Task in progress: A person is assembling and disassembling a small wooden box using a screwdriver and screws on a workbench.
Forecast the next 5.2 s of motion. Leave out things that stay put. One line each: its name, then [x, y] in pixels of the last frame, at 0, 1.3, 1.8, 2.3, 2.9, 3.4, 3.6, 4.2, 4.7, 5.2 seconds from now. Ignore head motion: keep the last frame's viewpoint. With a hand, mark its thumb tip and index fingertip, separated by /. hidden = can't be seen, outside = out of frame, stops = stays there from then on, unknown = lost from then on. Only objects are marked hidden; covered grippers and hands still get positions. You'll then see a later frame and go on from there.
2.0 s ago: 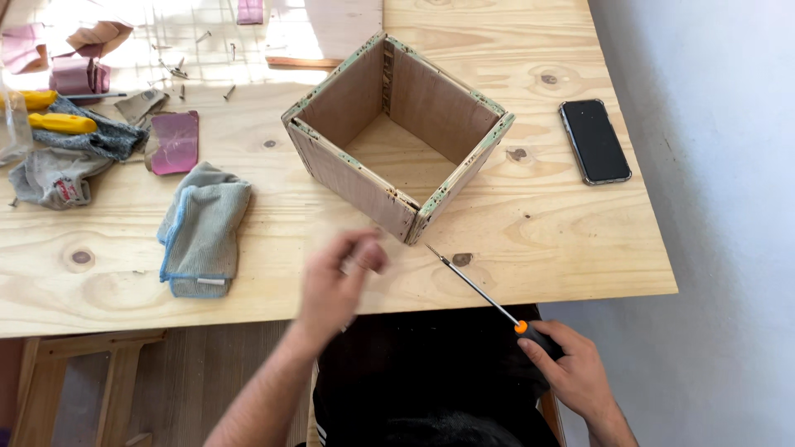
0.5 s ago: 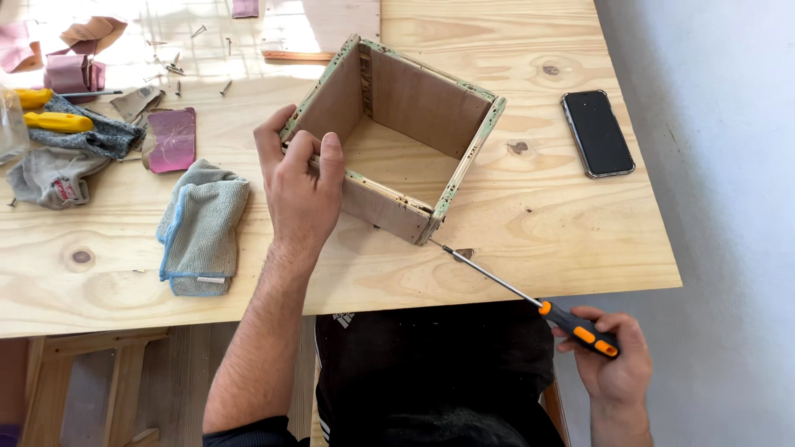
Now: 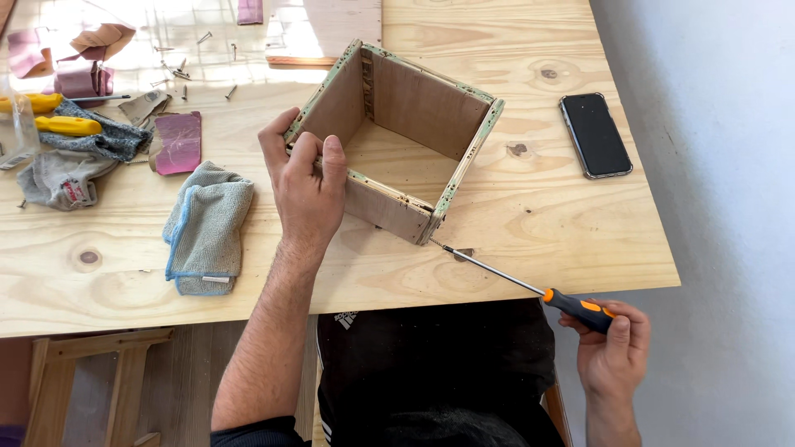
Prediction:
small open plywood box: [394, 142] [394, 141] [373, 135] [355, 134] stops
black and orange screwdriver: [532, 288] [534, 293] [532, 264] [524, 254] [520, 261] [517, 268] [515, 268] [513, 270] [518, 257] [515, 262]
small metal screw: [437, 242] [436, 243] [425, 231] [413, 225] stops
left hand: [330, 140]/[329, 168] [329, 141]/[329, 170] [307, 139]/[307, 165] [287, 141]/[292, 169] [288, 145]/[293, 170] [291, 143]/[294, 168] [292, 143]/[294, 168] [295, 142]/[289, 162] stops
right hand: [623, 321]/[609, 309] [614, 331]/[611, 314] [610, 294]/[615, 281] [608, 270]/[597, 264] [594, 293]/[600, 276] [572, 307]/[590, 285] [585, 290]/[576, 299] [557, 301]/[562, 273] [552, 287]/[556, 252] [542, 285]/[547, 268]

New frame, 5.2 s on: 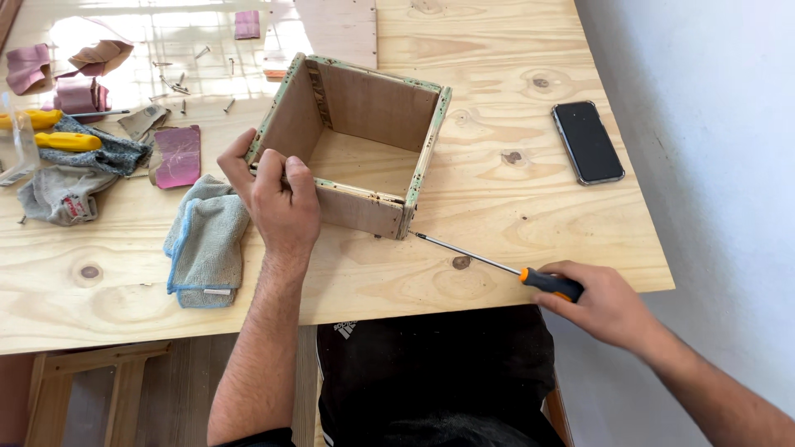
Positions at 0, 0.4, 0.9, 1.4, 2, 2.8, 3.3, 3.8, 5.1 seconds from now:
right hand: [536, 292]/[541, 274] [538, 283]/[541, 290] [536, 292]/[540, 291] [536, 291]/[541, 267] [535, 274]/[544, 267] [532, 274]/[547, 256] [539, 272]/[549, 251] [532, 273]/[538, 257] [528, 278]/[534, 258]

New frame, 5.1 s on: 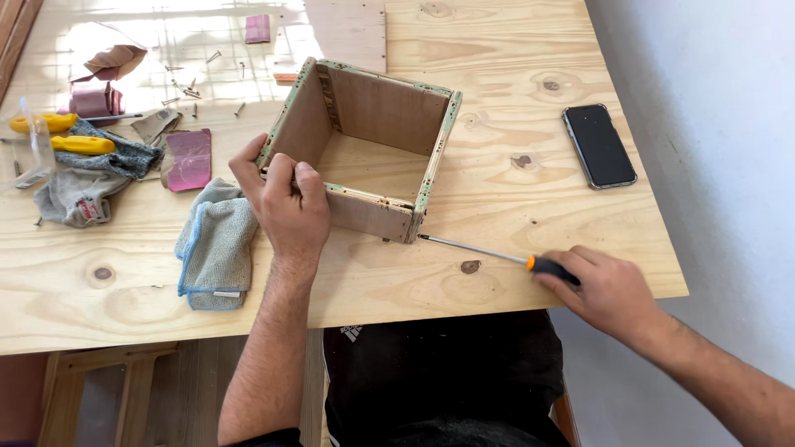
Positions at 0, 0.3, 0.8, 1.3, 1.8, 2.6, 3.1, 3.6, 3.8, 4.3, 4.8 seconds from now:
small open plywood box: [363, 150] [361, 149] [362, 150] [359, 151] [359, 152] [360, 150] [358, 150] [360, 154] [361, 154] [347, 163] [387, 179]
black and orange screwdriver: [514, 258] [509, 271] [507, 273] [507, 275] [506, 272] [510, 255] [508, 258] [511, 263] [534, 232] [555, 199] [557, 196]
left hand: [300, 166]/[296, 180] [300, 165]/[297, 180] [297, 165]/[295, 178] [298, 165]/[295, 179] [298, 164]/[295, 179] [299, 166]/[296, 181] [298, 164]/[294, 180] [297, 165]/[300, 186] [318, 169]/[313, 174] [342, 167]/[335, 194] [286, 120]/[314, 170]
right hand: [535, 281]/[541, 260] [533, 275]/[547, 306] [530, 284]/[532, 306] [526, 277]/[532, 294] [528, 278]/[532, 288] [533, 274]/[543, 250] [530, 278]/[538, 258] [535, 274]/[535, 272] [558, 253]/[558, 239] [564, 226]/[569, 213] [571, 222]/[575, 215]

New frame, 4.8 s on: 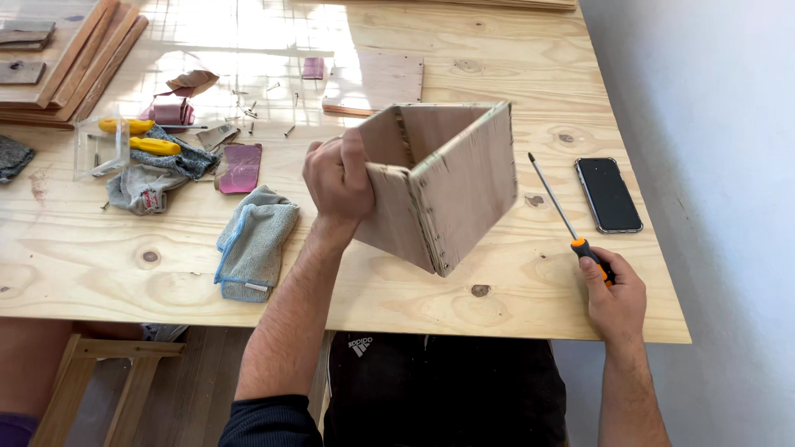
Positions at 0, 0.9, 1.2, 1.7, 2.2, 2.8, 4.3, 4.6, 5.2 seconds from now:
small open plywood box: [429, 186] [436, 173] [437, 163] [436, 161] [454, 175] [454, 175] [454, 175] [454, 175] [449, 180]
black and orange screwdriver: [573, 233] [568, 234] [566, 229] [569, 228] [560, 230] [566, 226] [556, 228] [553, 226] [550, 227]
small metal screw: hidden hidden hidden hidden hidden [345, 80] hidden hidden [526, 198]
left hand: [348, 134]/[362, 179] [360, 136]/[365, 157] [368, 120]/[378, 137] [376, 124]/[386, 136] [315, 136]/[311, 134] [338, 92]/[343, 82] [523, 222]/[527, 193] [531, 212]/[526, 195] [465, 196]/[473, 183]
right hand: [585, 258]/[589, 252] [581, 256]/[586, 249] [580, 256]/[585, 249] [583, 256]/[589, 249] [573, 257]/[581, 248] [582, 268]/[589, 246] [576, 267]/[581, 245] [572, 265]/[580, 245] [569, 266]/[577, 246]

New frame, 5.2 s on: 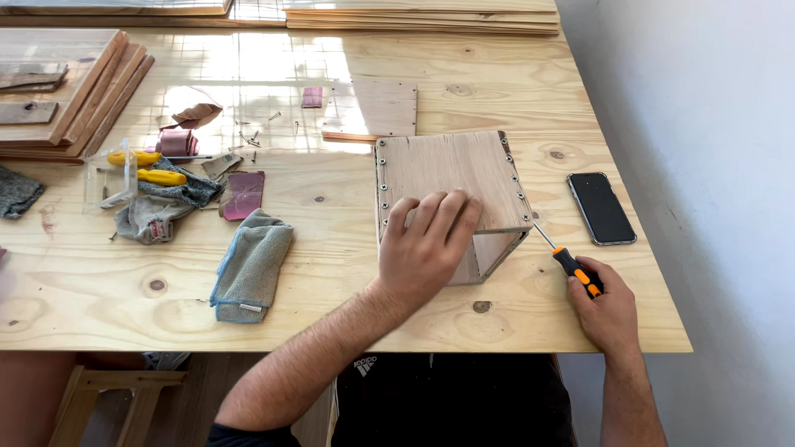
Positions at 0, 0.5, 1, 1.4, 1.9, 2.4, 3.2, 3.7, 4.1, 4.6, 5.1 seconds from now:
small open plywood box: [452, 202] [406, 194] [371, 211] [395, 221] [408, 215] [398, 208] [395, 196] stops
black and orange screwdriver: [550, 242] [549, 241] [550, 245] [554, 242] [577, 239] [597, 251] [540, 293] [538, 293] [541, 292] [545, 281] [547, 274]
small metal screw: [527, 217] [527, 217] hidden hidden hidden hidden [460, 252] [456, 252] [457, 251] hidden hidden
left hand: [468, 217]/[475, 204] [399, 180]/[410, 170] [411, 172]/[417, 161] [456, 218]/[458, 204] [480, 250]/[463, 220] [451, 275]/[419, 255] [447, 261]/[432, 239] [448, 261]/[432, 239] [448, 262]/[433, 239] [456, 255]/[446, 257] [460, 253]/[453, 253]
right hand: [572, 280]/[579, 260] [571, 280]/[579, 260] [571, 281]/[578, 261] [574, 280]/[581, 260] [609, 283]/[620, 266] [651, 296]/[644, 274] [606, 312]/[599, 299] [603, 313]/[597, 300] [604, 312]/[598, 298] [608, 303]/[600, 294] [609, 299]/[602, 290]

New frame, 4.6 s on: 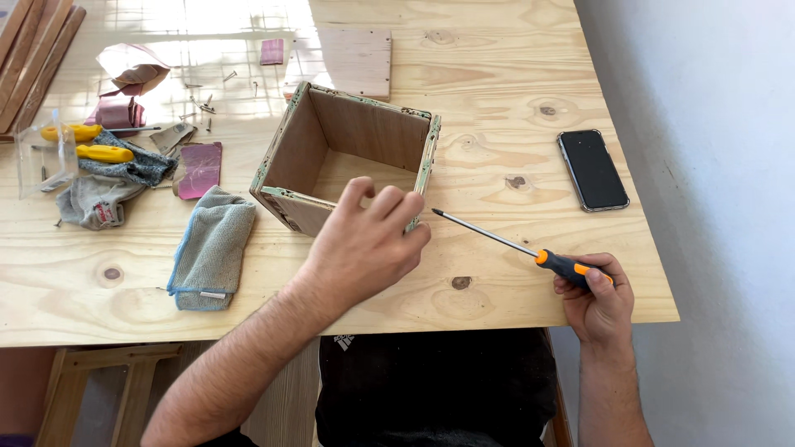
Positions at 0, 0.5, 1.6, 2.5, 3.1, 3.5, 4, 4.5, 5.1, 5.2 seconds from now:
left hand: [420, 235]/[409, 237] [426, 232]/[419, 232] [479, 259]/[477, 253] [392, 200]/[375, 207] [389, 199]/[372, 219] stops
right hand: [591, 273]/[583, 264] [593, 268]/[586, 259] [586, 263]/[582, 253] [606, 266]/[595, 265] [596, 270]/[586, 270] [597, 270]/[587, 271] [607, 260]/[581, 261] [601, 261]/[577, 277] [610, 273]/[589, 242] [621, 265]/[581, 255]

